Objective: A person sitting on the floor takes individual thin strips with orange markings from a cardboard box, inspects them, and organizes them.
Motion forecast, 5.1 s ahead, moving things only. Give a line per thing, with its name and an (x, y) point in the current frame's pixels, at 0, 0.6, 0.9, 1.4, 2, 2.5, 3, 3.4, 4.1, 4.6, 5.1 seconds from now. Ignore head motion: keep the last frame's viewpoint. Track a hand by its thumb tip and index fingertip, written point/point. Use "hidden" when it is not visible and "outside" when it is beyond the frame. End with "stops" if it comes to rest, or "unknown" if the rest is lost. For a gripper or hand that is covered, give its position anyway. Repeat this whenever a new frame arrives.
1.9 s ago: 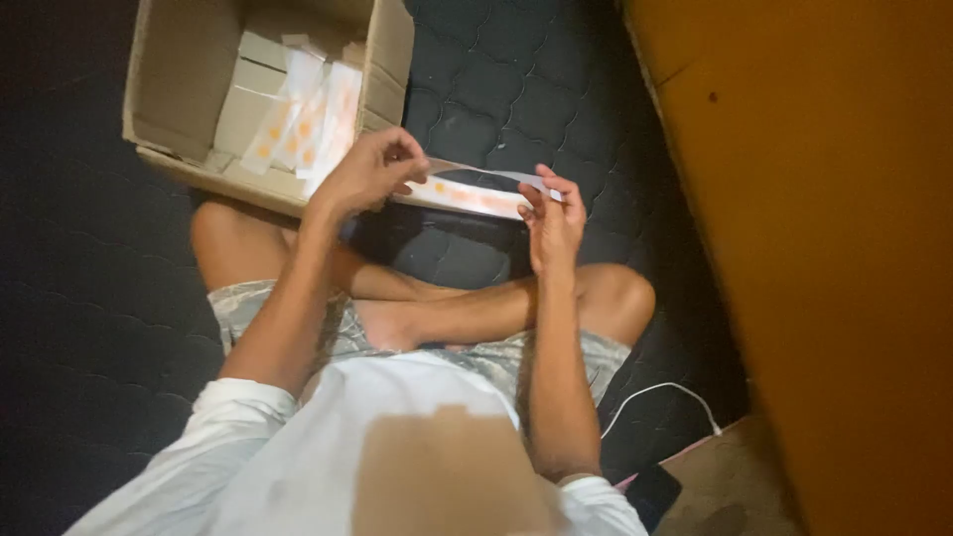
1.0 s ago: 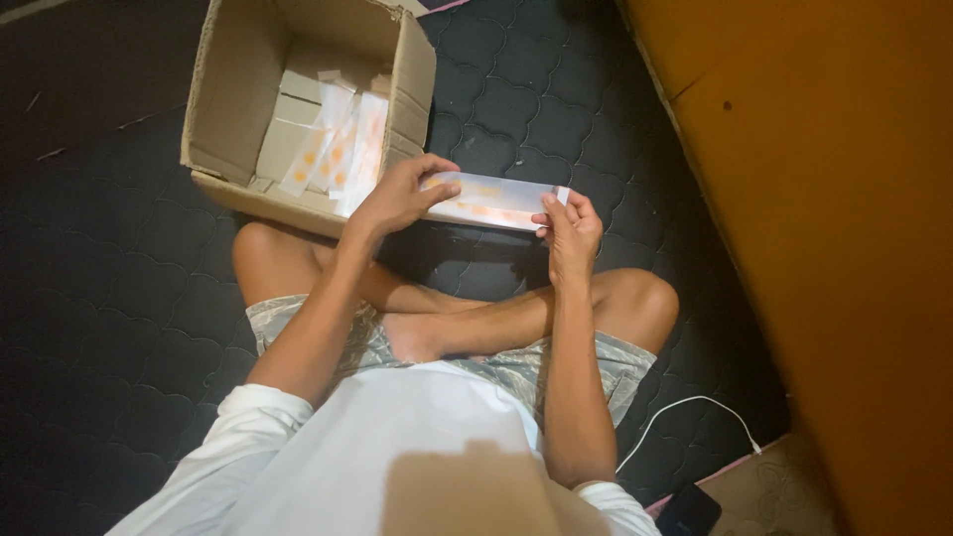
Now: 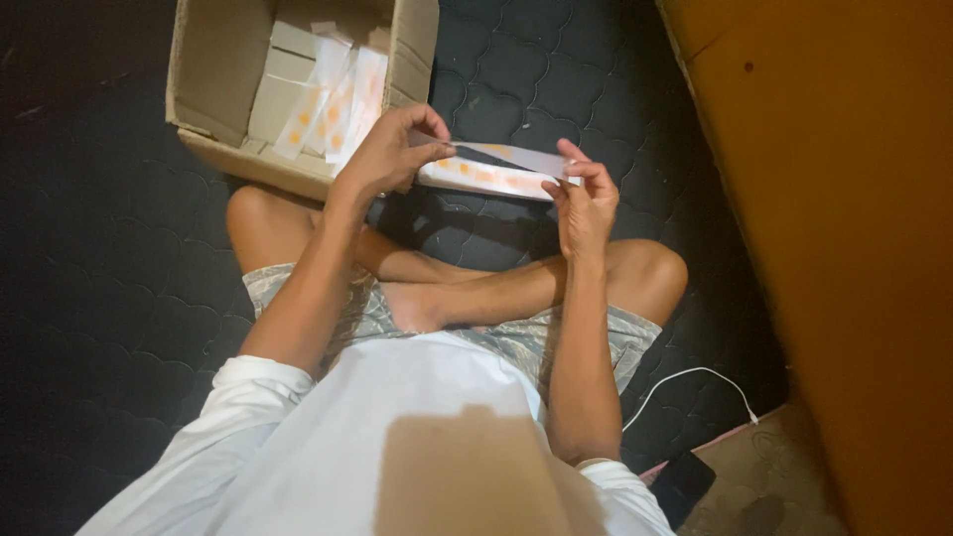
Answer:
translucent strip with orange markings: (506, 153) (488, 173) (468, 190) (519, 159) (530, 153) (504, 152) (494, 146) (523, 155) (519, 171) (489, 151) (495, 151)
left hand: (450, 157)/(447, 144) (483, 152)/(466, 117) (515, 162)/(517, 177) (457, 135)/(458, 138) (463, 127)/(464, 135) (443, 128)/(444, 131) (506, 160)/(500, 190) (451, 133)/(451, 171) (454, 131)/(475, 133) (414, 116)/(433, 118) (410, 116)/(433, 124)
right hand: (563, 168)/(569, 171) (538, 173)/(555, 149) (532, 153)/(531, 142) (593, 164)/(594, 162) (553, 167)/(542, 177) (557, 157)/(547, 162) (548, 157)/(542, 159) (576, 169)/(569, 168) (502, 149)/(504, 124) (533, 157)/(532, 153) (554, 168)/(554, 161)

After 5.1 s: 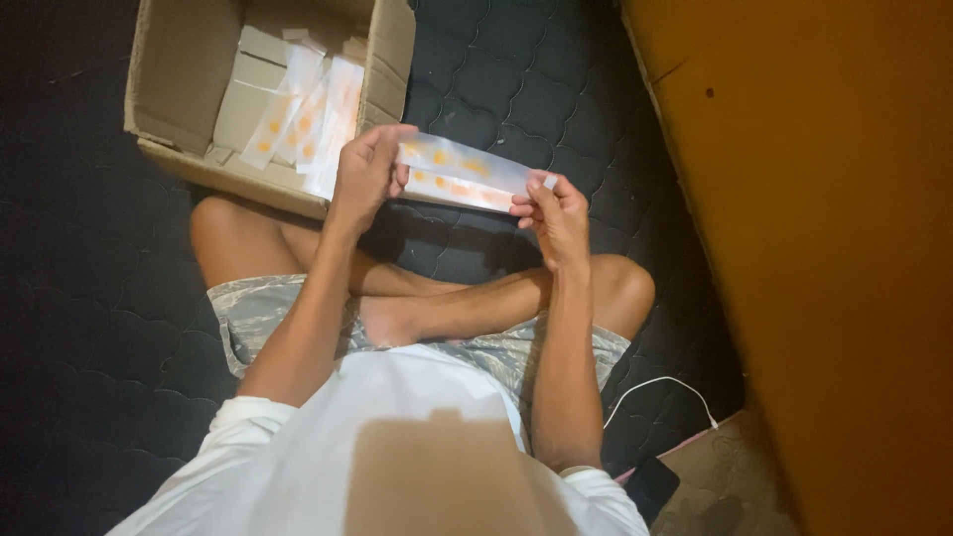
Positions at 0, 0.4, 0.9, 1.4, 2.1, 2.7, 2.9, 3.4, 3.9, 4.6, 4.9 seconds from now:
translucent strip with orange markings: (476, 164) (443, 173) (483, 164) (473, 173) (477, 173) (491, 172) (485, 174) (514, 174) (499, 172) (458, 187) (458, 191)
left hand: (392, 129)/(414, 136) (483, 168)/(496, 160) (410, 135)/(424, 129) (408, 142)/(421, 138) (412, 141)/(423, 143) (433, 161)/(427, 127) (482, 156)/(481, 134) (430, 174)/(434, 174) (464, 153)/(460, 150) (492, 188)/(490, 174) (482, 176)/(485, 182)
right hand: (534, 182)/(534, 175) (510, 187)/(509, 175) (535, 178)/(532, 182) (532, 179)/(525, 170) (538, 176)/(530, 170) (550, 175)/(547, 183) (533, 170)/(531, 181) (582, 170)/(573, 167) (560, 165)/(553, 167) (519, 164)/(514, 164) (507, 166)/(509, 154)

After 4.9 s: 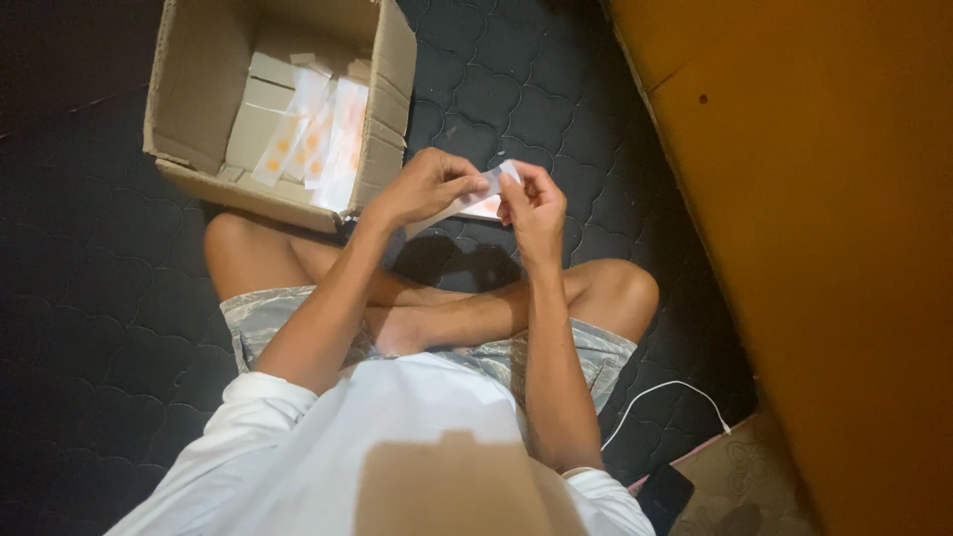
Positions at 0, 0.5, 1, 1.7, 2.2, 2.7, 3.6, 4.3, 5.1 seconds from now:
translucent strip with orange markings: (457, 203) (504, 181) (489, 188) (467, 173) (475, 192) (480, 210) (469, 212) stops
translucent strip with orange markings: (343, 143) (343, 143) (343, 143) (343, 143) (343, 143) (343, 143) (343, 143) (314, 142) (404, 128)
open cardboard box: (280, 107) (280, 107) (280, 107) (280, 107) (280, 107) (280, 107) (280, 140) (268, 104) (276, 101)
left hand: (480, 188)/(483, 193) (437, 164)/(438, 165) (442, 169)/(443, 170) (410, 154)/(409, 160) (411, 170)/(405, 172) (445, 214)/(442, 174) (368, 234)/(377, 218) (350, 197)/(336, 189) (396, 161)/(422, 149)
right hand: (503, 176)/(504, 166) (575, 179)/(565, 188) (475, 177)/(460, 187) (530, 179)/(519, 185) (531, 197)/(529, 198) (527, 210)/(538, 205) (364, 203)/(402, 175) (375, 188)/(393, 147) (473, 149)/(457, 130)

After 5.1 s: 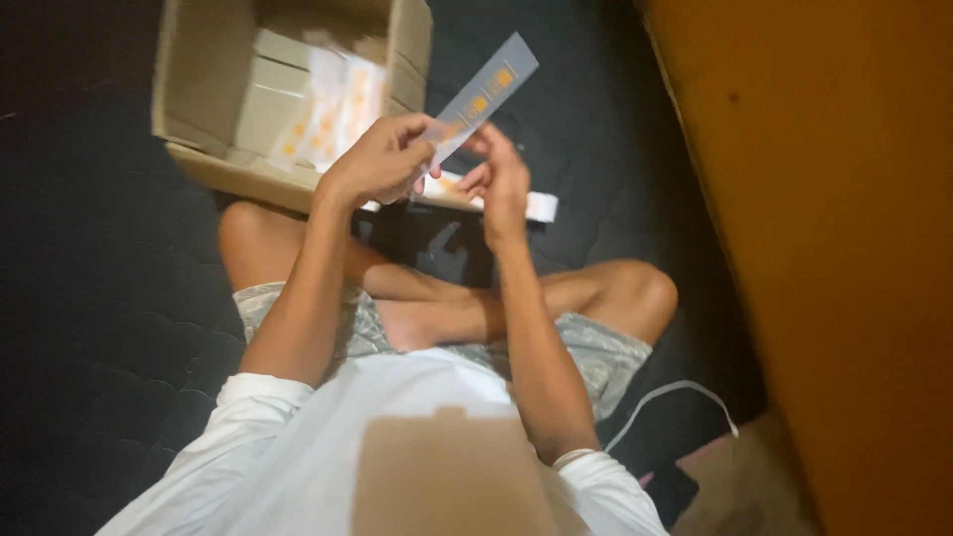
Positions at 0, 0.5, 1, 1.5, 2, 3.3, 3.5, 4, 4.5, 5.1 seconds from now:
translucent strip with orange markings: (465, 116) (505, 207) (502, 196) (535, 218) (550, 182) (539, 187) (531, 178) (522, 166) (547, 179) (516, 181)
left hand: (424, 152)/(448, 140) (494, 151)/(507, 172) (493, 183)/(491, 177) (505, 185)/(507, 194) (453, 175)/(450, 170) (471, 171)/(468, 172) (427, 160)/(427, 163) (465, 187)/(469, 177) (446, 153)/(453, 172) (450, 164)/(469, 173)
right hand: (499, 141)/(481, 122) (543, 178)/(544, 183) (530, 187)/(521, 178) (525, 186)/(516, 176) (576, 191)/(568, 179) (483, 182)/(479, 167) (537, 187)/(528, 179) (552, 195)/(555, 183) (561, 199)/(560, 190) (478, 193)/(467, 183)

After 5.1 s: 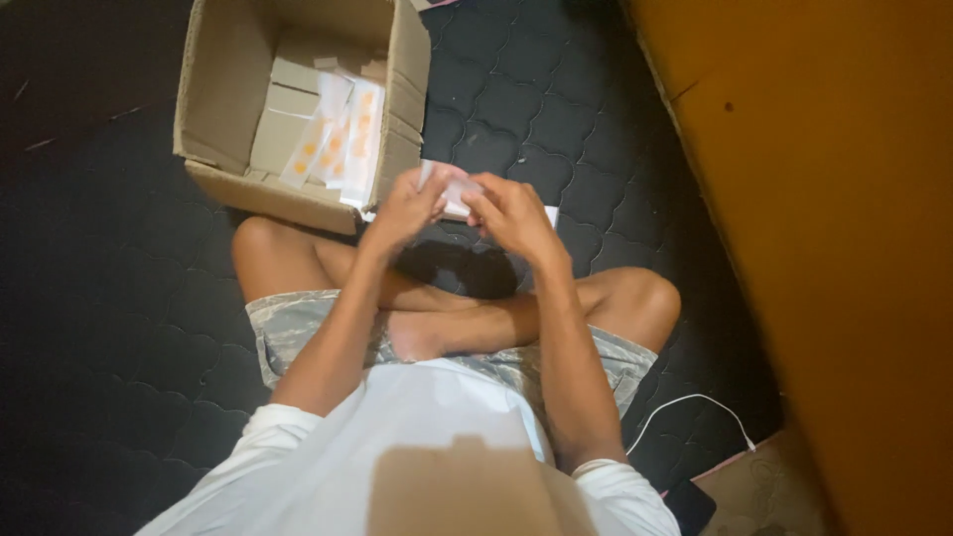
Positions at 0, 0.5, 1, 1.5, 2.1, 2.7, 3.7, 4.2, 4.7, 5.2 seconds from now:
translucent strip with orange markings: (468, 189) (453, 180) (433, 171) (457, 171) (487, 200) (480, 201) (447, 180) (430, 186) (463, 194) (456, 193)
left hand: (443, 171)/(462, 180) (389, 151)/(411, 158) (488, 185)/(488, 178) (418, 142)/(434, 155) (479, 195)/(468, 150) (469, 177)/(455, 193) (400, 148)/(412, 150) (492, 195)/(496, 183) (419, 164)/(431, 163) (413, 170)/(424, 167)
right hand: (471, 200)/(460, 190) (538, 206)/(537, 192) (514, 204)/(516, 191) (536, 212)/(539, 199) (492, 203)/(484, 208) (489, 203)/(478, 207) (519, 199)/(519, 190) (508, 205)/(506, 193) (537, 202)/(536, 191) (527, 195)/(524, 187)

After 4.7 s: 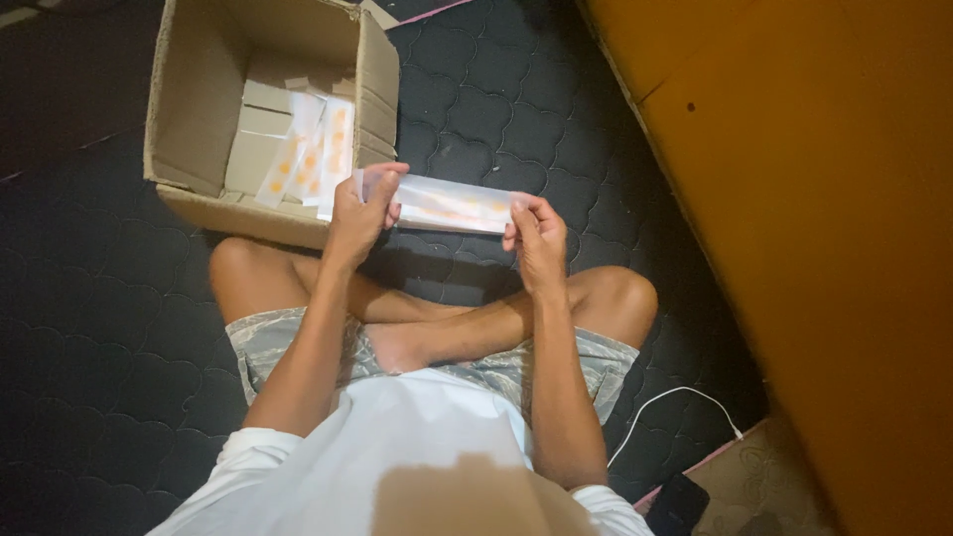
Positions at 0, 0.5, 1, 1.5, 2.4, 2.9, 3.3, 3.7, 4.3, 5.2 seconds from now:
translucent strip with orange markings: (439, 199) (432, 199) (439, 199) (433, 234) (476, 197) (453, 196) (475, 186) (475, 201) (476, 209) (459, 228)
left hand: (393, 172)/(406, 170) (388, 178)/(399, 174) (398, 177)/(410, 171) (440, 188)/(443, 167) (415, 203)/(419, 205) (391, 202)/(395, 205) (416, 179)/(416, 175) (432, 187)/(437, 175) (434, 204)/(441, 196) (359, 216)/(342, 207)
right hand: (514, 204)/(512, 193) (504, 197)/(500, 189) (475, 222)/(493, 176) (446, 207)/(439, 207) (515, 188)/(507, 178) (515, 183)/(509, 200) (536, 193)/(538, 189) (539, 201)/(540, 204) (511, 230)/(513, 197) (369, 212)/(383, 150)

